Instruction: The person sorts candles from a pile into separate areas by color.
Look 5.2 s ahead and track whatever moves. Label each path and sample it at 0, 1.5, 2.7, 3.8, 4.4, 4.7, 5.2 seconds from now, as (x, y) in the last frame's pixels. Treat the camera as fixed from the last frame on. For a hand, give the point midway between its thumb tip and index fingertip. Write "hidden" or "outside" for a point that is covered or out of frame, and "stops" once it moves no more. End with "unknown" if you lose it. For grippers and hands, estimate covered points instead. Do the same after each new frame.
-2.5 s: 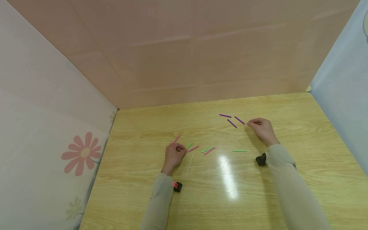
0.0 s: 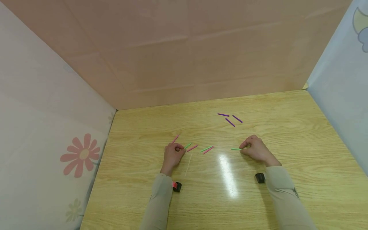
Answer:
green candle: (237, 149) (238, 147) (246, 139) stops
right hand: (245, 152) (246, 151) (253, 144) stops

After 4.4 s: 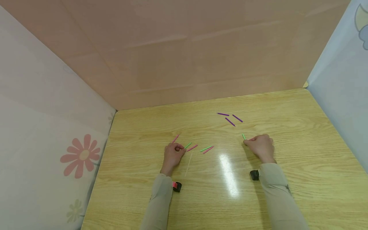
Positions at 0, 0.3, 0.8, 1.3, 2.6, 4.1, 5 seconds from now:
pink candle: (208, 149) (208, 149) (208, 149) (208, 149) (208, 149) (208, 149) (215, 160)
right hand: (251, 145) (251, 146) (251, 146) (251, 145) (230, 141) (214, 148) (214, 148)

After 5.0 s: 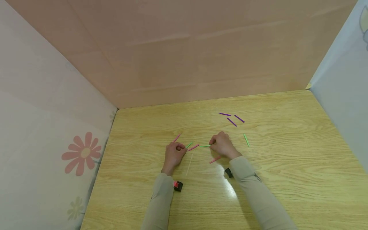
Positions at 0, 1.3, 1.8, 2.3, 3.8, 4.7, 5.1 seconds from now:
green candle: (205, 146) (206, 145) (206, 144) (213, 141) (250, 140) (255, 148) (255, 149)
pink candle: (215, 160) (220, 168) stops
right hand: (214, 148) (215, 148) (215, 147) (222, 145) (258, 145) (265, 154) (264, 158)

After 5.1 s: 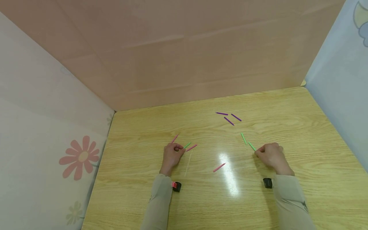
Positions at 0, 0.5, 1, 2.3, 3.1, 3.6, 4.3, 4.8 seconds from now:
right hand: (262, 156) (262, 157) (262, 157) (262, 148) (230, 162) (227, 167) (228, 169) (228, 172)

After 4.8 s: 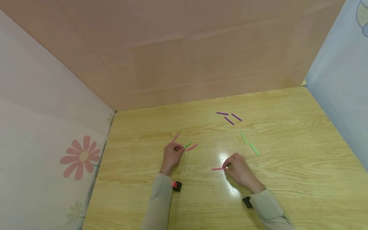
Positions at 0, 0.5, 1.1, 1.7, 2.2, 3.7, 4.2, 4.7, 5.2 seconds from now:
green candle: (187, 145) (185, 143) (194, 140) (212, 143) (219, 146) (222, 147) stops
pink candle: (218, 169) (218, 170) (219, 174) (220, 176) stops
left hand: (186, 149) (184, 146) (196, 144) (212, 148) (219, 149) (220, 151) (221, 152) (220, 160) (219, 178)
right hand: (228, 171) (228, 175) (229, 179) (230, 180) (230, 182) (230, 183) (230, 183) (229, 182) (231, 159)

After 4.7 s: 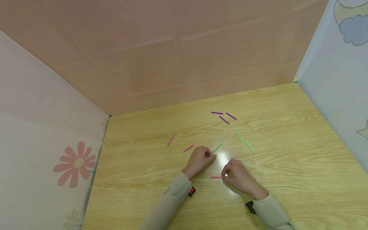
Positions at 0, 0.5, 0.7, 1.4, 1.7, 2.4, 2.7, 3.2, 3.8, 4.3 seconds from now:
green candle: (217, 148) (217, 148) (217, 148) (217, 150) (217, 149) (220, 153) (223, 152) (235, 149) (240, 148) (240, 148)
left hand: (217, 159) (217, 178) (217, 179) stops
right hand: (227, 181) (227, 158) (225, 151) (224, 149) (225, 150) (231, 161) (232, 161) (240, 158) (246, 158) (245, 158)

